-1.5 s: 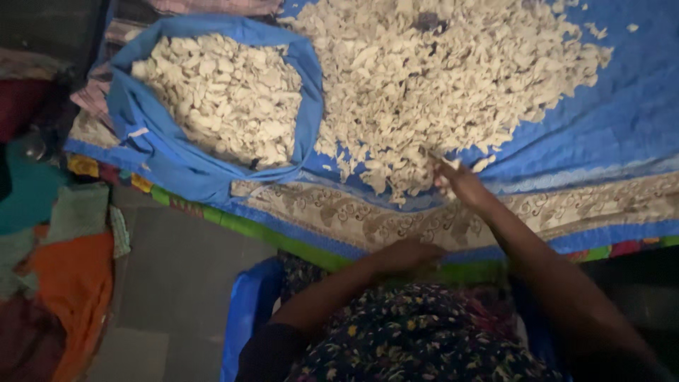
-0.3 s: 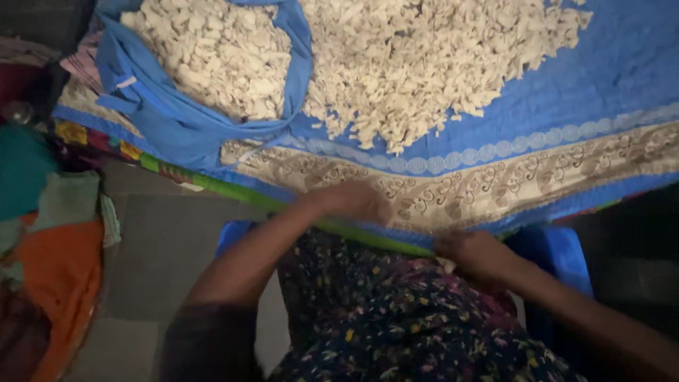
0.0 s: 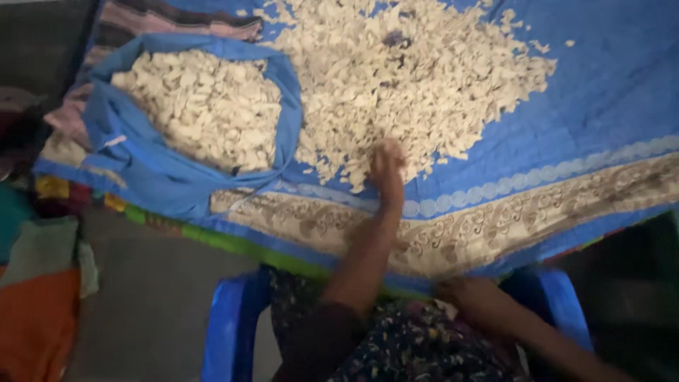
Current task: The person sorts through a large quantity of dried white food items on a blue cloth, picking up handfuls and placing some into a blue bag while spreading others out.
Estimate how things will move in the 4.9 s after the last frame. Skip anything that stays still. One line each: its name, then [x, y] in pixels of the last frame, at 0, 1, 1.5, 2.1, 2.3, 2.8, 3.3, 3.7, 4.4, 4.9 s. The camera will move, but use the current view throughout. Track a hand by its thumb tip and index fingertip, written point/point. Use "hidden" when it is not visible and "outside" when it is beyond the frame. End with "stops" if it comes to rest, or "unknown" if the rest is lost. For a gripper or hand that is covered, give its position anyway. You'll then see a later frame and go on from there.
handful of dried white pieces: [446, 309] [363, 191] [380, 192] [370, 194] [350, 191] [357, 197] [354, 197] [339, 192] [358, 193] [376, 206]
left hand: [390, 149]/[399, 146] [343, 192]/[354, 182] [364, 191]/[380, 179] [378, 192]/[373, 190] [355, 188]/[351, 179] [362, 193]/[360, 188] [360, 194]/[358, 188] [342, 189]/[339, 185] [360, 191]/[360, 184] [380, 199]/[382, 194]
right hand: [455, 311]/[435, 293] [366, 190]/[366, 186] [370, 185]/[375, 169] [374, 204]/[374, 173] [379, 189]/[366, 171] [479, 170]/[473, 167] [451, 149]/[459, 142] [403, 174]/[406, 173] [436, 175]/[435, 180] [407, 185]/[410, 174]

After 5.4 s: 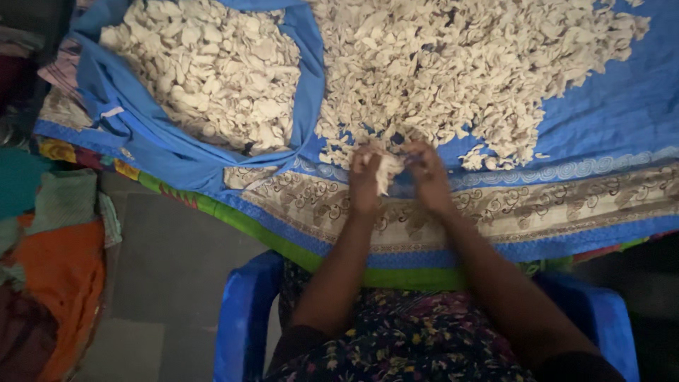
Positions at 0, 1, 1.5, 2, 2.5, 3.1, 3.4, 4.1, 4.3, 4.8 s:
handful of dried white pieces: [382, 167] [368, 169] [370, 171] [369, 173] [367, 175] [370, 174] [366, 175] [369, 172] [409, 173] [478, 139]
left hand: [378, 157]/[375, 148] [366, 159]/[363, 151] [368, 164]/[369, 152] [366, 166]/[367, 155] [364, 166]/[365, 153] [367, 165]/[370, 154] [362, 166]/[364, 155] [369, 167]/[369, 153] [403, 164]/[404, 146] [427, 150]/[415, 125]
right hand: [412, 162]/[407, 154] [450, 150]/[449, 145] [392, 184]/[402, 178] [530, 134]/[537, 123] [384, 209]/[378, 189] [508, 155]/[514, 139] [397, 174]/[390, 156] [404, 164]/[400, 146] [426, 150]/[408, 144] [476, 126]/[476, 129]

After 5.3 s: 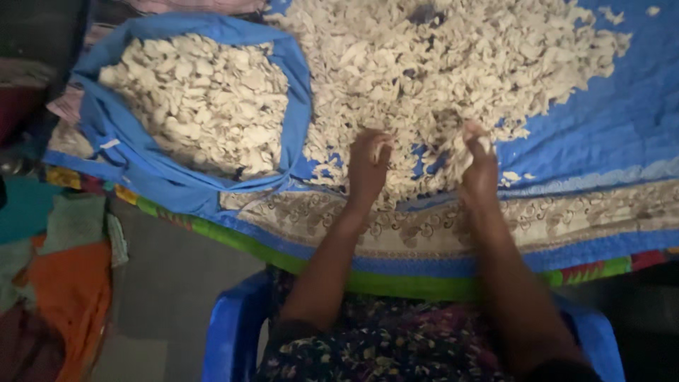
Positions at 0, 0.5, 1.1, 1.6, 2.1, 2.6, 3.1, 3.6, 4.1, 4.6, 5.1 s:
handful of dried white pieces: [469, 151] [458, 168] [459, 169] [456, 169] [459, 167] [430, 171] [447, 165] [422, 187] [439, 176] stops
left hand: [391, 146]/[388, 138] [425, 190]/[437, 165] [401, 145]/[404, 119] [389, 211]/[386, 212] [413, 165]/[417, 156] [391, 159]/[394, 145] [408, 186]/[407, 168] [418, 164]/[418, 156] [404, 228]/[414, 207] [344, 130]/[320, 110] [395, 149]/[385, 127]
right hand: [468, 138]/[464, 128] [474, 156]/[466, 148] [472, 157]/[467, 148] [468, 158]/[462, 151] [472, 157]/[466, 150] [422, 164]/[419, 153] [453, 151]/[448, 143] [420, 165]/[412, 152] [445, 160]/[442, 150] stops

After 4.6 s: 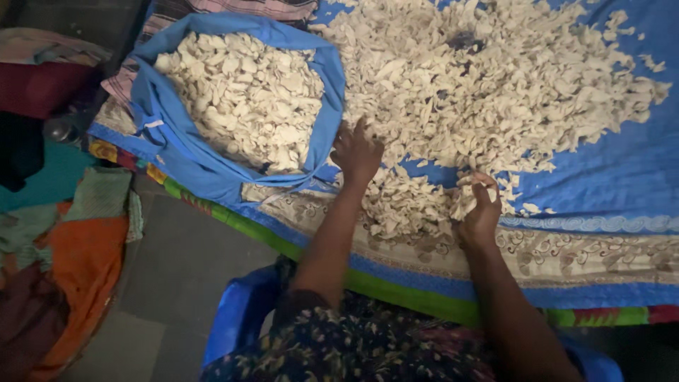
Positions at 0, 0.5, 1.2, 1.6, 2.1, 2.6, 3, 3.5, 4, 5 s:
left hand: [380, 142]/[360, 120] [427, 168]/[420, 145] [400, 216]/[408, 187] [371, 144]/[376, 131] [403, 174]/[403, 163] [343, 143]/[354, 138] [376, 167]/[378, 162] [372, 161]/[372, 143] [392, 177]/[376, 158] [389, 188]/[383, 175]
right hand: [476, 182]/[476, 176] [475, 183]/[475, 177] [471, 187]/[470, 178] [470, 184]/[469, 178] [471, 185]/[469, 177] [468, 184]/[467, 179] stops

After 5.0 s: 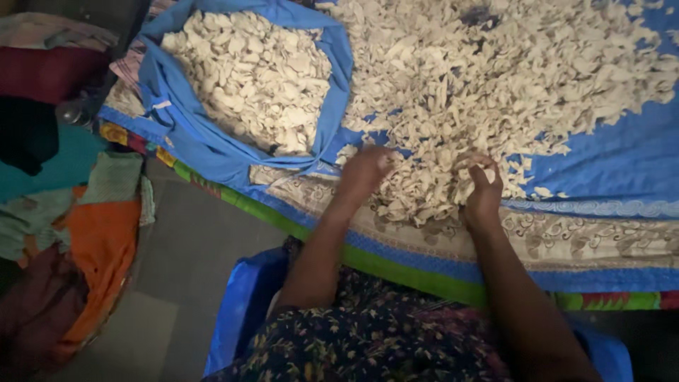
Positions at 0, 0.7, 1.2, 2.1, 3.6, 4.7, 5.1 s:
handful of dried white pieces: [471, 179] [470, 180] [470, 178] [470, 181] [466, 183] [460, 185] [503, 178]
left hand: [394, 168]/[388, 155] [396, 164]/[393, 149] [355, 152]/[358, 138] [367, 136]/[365, 117] [399, 140]/[395, 134] [460, 156]/[455, 136] [419, 181]/[405, 172]
right hand: [473, 165]/[471, 159] [470, 165]/[470, 161] [470, 164]/[469, 159] [469, 165]/[467, 158] [466, 168]/[464, 164] [479, 164]/[464, 151] [533, 166]/[522, 153]

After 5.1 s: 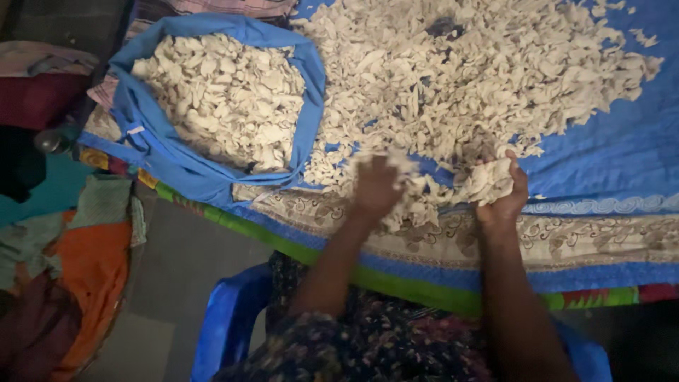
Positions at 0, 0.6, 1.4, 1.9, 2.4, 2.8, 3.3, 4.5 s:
handful of dried white pieces: [488, 180] [452, 192] stops
left hand: [406, 186]/[392, 178] [403, 162]/[399, 139] [408, 169]/[410, 159] [397, 154]/[393, 143] [409, 179]/[411, 171] [364, 144]/[374, 134] [371, 162]/[371, 156] [393, 183]/[389, 176]
right hand: [516, 167]/[506, 155] [472, 168]/[462, 164] [471, 168]/[463, 166] stops

